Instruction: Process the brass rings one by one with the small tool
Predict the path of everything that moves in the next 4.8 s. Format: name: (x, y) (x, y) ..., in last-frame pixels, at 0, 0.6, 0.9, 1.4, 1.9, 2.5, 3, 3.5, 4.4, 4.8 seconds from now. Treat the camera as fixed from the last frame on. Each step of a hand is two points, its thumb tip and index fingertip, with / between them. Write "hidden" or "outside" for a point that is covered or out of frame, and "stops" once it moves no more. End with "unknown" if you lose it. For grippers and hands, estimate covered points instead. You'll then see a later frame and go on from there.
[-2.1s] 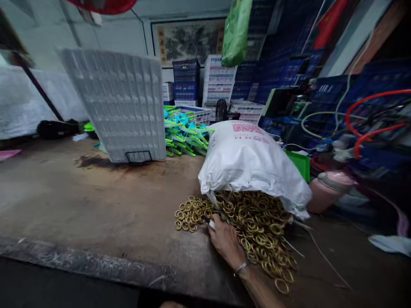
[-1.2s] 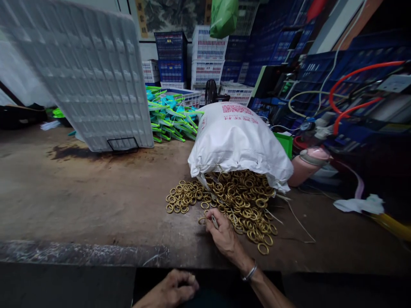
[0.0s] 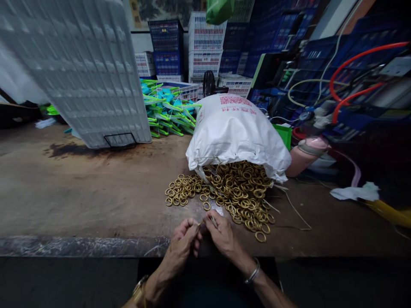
small white-handled knife: (214, 221) (204, 225) (211, 206) (207, 204) (207, 217) (205, 214) (199, 224) (197, 225) (205, 199) (207, 197)
brass ring: (200, 225) (196, 228) (195, 228) (182, 237) hidden hidden hidden hidden hidden hidden
brass ring: (207, 206) (207, 206) (207, 206) (201, 213) (195, 220) (194, 221) (190, 223) (188, 221) (187, 230) (183, 233)
left hand: (199, 223)/(198, 230) (197, 225)/(195, 234) (195, 226)/(196, 231) (188, 218)/(189, 225) (194, 219)/(193, 225) (195, 220)/(193, 230) (189, 219)/(189, 227) (189, 220)/(188, 227) (185, 223)/(188, 233) (184, 223)/(185, 227)
right hand: (206, 219)/(205, 224) (212, 232)/(204, 224) (214, 209)/(212, 207) (210, 208)/(208, 207) (197, 214)/(198, 219) (195, 216)/(198, 223) (203, 229)/(197, 229) (204, 232)/(196, 230) (206, 200)/(207, 198) (206, 199)/(207, 198)

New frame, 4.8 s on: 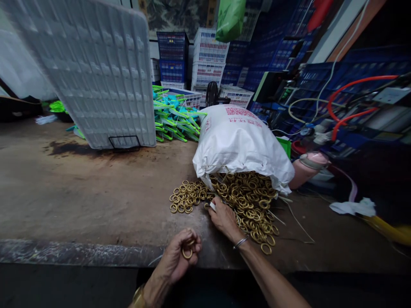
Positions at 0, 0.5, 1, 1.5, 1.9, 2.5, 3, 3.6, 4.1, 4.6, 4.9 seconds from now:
small white-handled knife: (212, 205) (210, 226) (210, 223) (204, 229) (203, 230) (205, 198) (207, 201) (212, 220) (216, 214) (214, 217) (206, 226)
brass ring: (207, 206) (197, 227) (198, 227) (197, 227) (196, 228) (190, 233) hidden hidden hidden hidden hidden
handful of brass rings: (187, 252) hidden hidden hidden hidden (183, 250) (185, 244) hidden hidden hidden hidden
left hand: (192, 232)/(193, 236) (196, 223)/(195, 230) (198, 225)/(197, 236) (195, 224)/(194, 233) (197, 228)/(194, 239) (192, 230)/(191, 233) (189, 225)/(188, 231) (206, 220)/(205, 222) (207, 222)/(205, 228) (203, 222)/(201, 231) (201, 221)/(198, 226)
right hand: (212, 207)/(212, 206) (202, 224)/(201, 226) (201, 222)/(203, 229) (205, 233)/(201, 236) (208, 237)/(200, 234) (207, 200)/(205, 191) (209, 203)/(203, 198) (207, 219)/(200, 221) (205, 215)/(207, 225) (205, 216)/(205, 226) (208, 230)/(201, 229)

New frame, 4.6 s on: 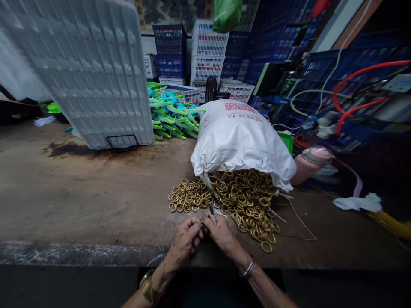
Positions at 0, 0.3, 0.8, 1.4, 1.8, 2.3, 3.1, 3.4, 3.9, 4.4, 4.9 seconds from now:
small white-handled knife: (213, 216) (205, 225) (203, 225) (201, 229) (200, 228) (210, 211) (213, 215) (214, 217) (211, 221) (205, 228) (202, 229)
brass ring: (201, 222) (198, 222) (196, 222) (197, 222) (196, 223) (199, 231) hidden hidden hidden hidden hidden
handful of brass rings: hidden hidden hidden hidden hidden (190, 254) (190, 241) hidden hidden hidden hidden
left hand: (201, 222)/(200, 231) (199, 220)/(197, 225) (197, 221)/(195, 230) (196, 225)/(194, 232) (196, 225)/(193, 233) (197, 233)/(199, 242) (195, 221)/(195, 221) (201, 221)/(199, 226) (201, 226)/(200, 234) (199, 224)/(196, 230) (197, 226)/(194, 234)
right hand: (203, 215)/(204, 225) (207, 228)/(200, 228) (209, 231)/(200, 227) (206, 234)/(197, 230) (206, 233)/(196, 228) (214, 214)/(209, 211) unknown

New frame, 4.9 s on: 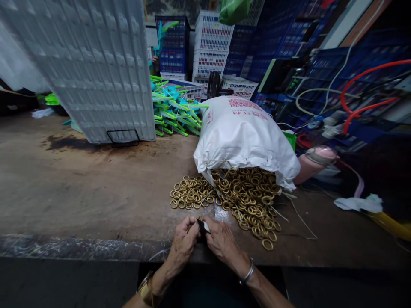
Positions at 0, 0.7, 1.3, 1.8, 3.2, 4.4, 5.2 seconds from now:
small white-handled knife: (204, 226) (206, 203) (205, 204) (213, 219) (205, 225) (208, 204) (215, 215)
brass ring: (199, 220) (195, 233) hidden hidden hidden hidden hidden
brass ring: hidden hidden hidden (205, 223) (198, 222) (192, 233) hidden
handful of brass rings: hidden (188, 246) (186, 240) hidden hidden (187, 240) (192, 226)
left hand: (200, 223)/(196, 231) (194, 224)/(195, 232) (193, 223)/(190, 229) (199, 219)/(198, 219) (198, 220)/(197, 229) (193, 221)/(193, 227) (204, 221)/(204, 229)
right hand: (211, 233)/(203, 229) (208, 205)/(206, 202) (207, 207)/(207, 204) (210, 219)/(209, 221) (210, 232)/(202, 229) (213, 208)/(211, 207) (206, 215)/(208, 226)

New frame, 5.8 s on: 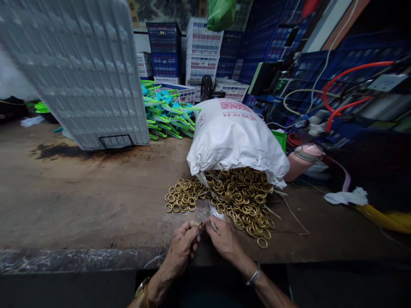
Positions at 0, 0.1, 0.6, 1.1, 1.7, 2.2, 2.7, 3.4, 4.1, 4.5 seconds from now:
small white-handled knife: (213, 225) (206, 229) (204, 228) (203, 223) (194, 198) (205, 207) (213, 224) (212, 220) (203, 230) (203, 230)
brass ring: (200, 225) (200, 227) (197, 227) (198, 234) (185, 230) (185, 228) hidden hidden hidden hidden
brass ring: hidden hidden hidden hidden hidden (200, 204) (200, 225) stops
handful of brass rings: hidden hidden hidden (187, 245) (178, 243) (179, 241) (185, 242) (189, 233) hidden hidden
left hand: (199, 225)/(198, 234) (199, 225)/(198, 234) (201, 225)/(197, 235) (200, 234)/(198, 243) (182, 224)/(184, 228) (187, 224)/(186, 220) (193, 221)/(191, 225) (202, 226)/(201, 234) (199, 222)/(197, 232) (199, 225)/(195, 234)
right hand: (207, 224)/(206, 232) (209, 232)/(204, 235) (212, 235)/(204, 232) (209, 228)/(205, 229) (196, 200)/(194, 200) (200, 206)/(198, 207) (204, 220)/(201, 221) (204, 220)/(205, 230) (208, 234)/(202, 235) (210, 237)/(201, 232)

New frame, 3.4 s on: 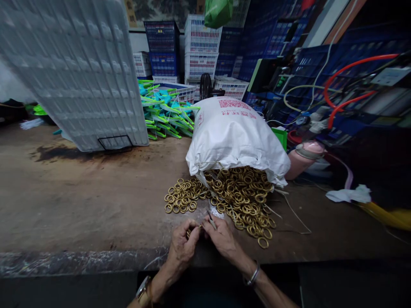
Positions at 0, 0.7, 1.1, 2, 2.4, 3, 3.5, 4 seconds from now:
small white-handled knife: (211, 221) (203, 231) (203, 231) (196, 202) (208, 205) (206, 217) (204, 218) (204, 223)
brass ring: (200, 227) (197, 226) (197, 226) (189, 236) hidden hidden hidden hidden
handful of brass rings: (189, 234) hidden hidden (183, 247) (185, 238) (189, 229) (193, 233) (190, 232)
left hand: (201, 227)/(201, 235) (198, 223)/(196, 233) (199, 226)/(195, 235) (191, 229)/(191, 229) (192, 223)/(190, 225) (195, 218)/(194, 223) (197, 220)/(197, 225) (196, 219)/(194, 226)
right hand: (203, 220)/(205, 230) (208, 234)/(202, 236) (210, 237)/(201, 233) (197, 204)/(195, 202) (203, 204)/(201, 206) (199, 213)/(199, 217) (197, 215)/(199, 223) (206, 224)/(202, 228)

